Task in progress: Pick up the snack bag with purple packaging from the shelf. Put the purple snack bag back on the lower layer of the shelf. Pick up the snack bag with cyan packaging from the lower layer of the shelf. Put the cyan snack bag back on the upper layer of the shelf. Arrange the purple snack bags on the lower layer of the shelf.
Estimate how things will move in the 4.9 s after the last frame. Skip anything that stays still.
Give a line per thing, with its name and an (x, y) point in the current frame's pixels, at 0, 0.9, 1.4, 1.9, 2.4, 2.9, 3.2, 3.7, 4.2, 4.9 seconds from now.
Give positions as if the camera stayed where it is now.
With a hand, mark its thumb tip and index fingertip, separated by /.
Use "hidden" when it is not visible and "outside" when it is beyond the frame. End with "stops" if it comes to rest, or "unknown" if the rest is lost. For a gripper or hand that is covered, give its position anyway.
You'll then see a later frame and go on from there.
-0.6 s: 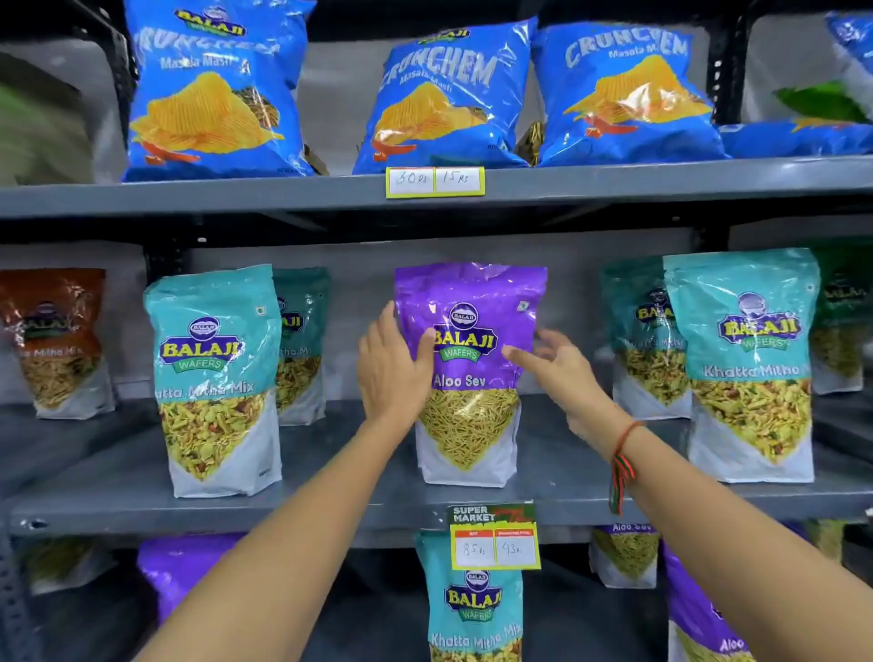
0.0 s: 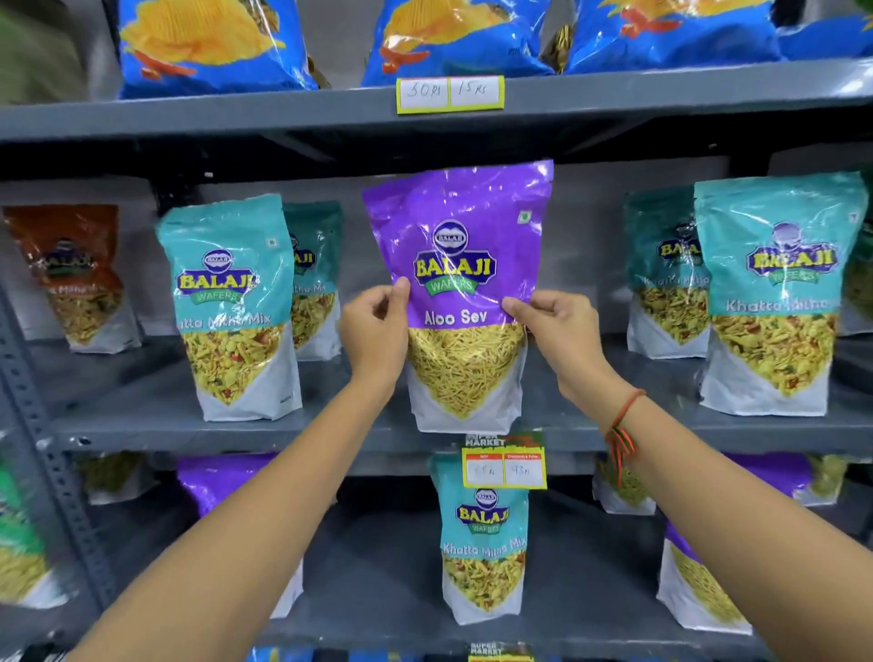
purple Aloo Sev snack bag: (462, 298) (362, 545) (362, 536) stops
cyan Khatta Mitha snack bag: (482, 535) (482, 535) (482, 535) (482, 535) (492, 547) (505, 606) (492, 389) (466, 307) (466, 311) (495, 305)
left hand: (401, 280)/(408, 316) (317, 535)/(317, 560) (325, 533)/(323, 554) (459, 535)/(438, 514) (456, 540)/(452, 567) (455, 585)/(445, 622) (432, 374)/(411, 423) (421, 282)/(427, 292) (440, 388)/(429, 359) (477, 395)/(454, 365)
right hand: (503, 301)/(504, 313) (392, 540)/(409, 557) (399, 531)/(401, 552) (528, 520)/(532, 525) (528, 535)/(526, 555) (562, 571)/(558, 592) (553, 368)/(555, 400) (510, 281)/(517, 310) (480, 394)/(493, 354) (510, 397)/(515, 361)

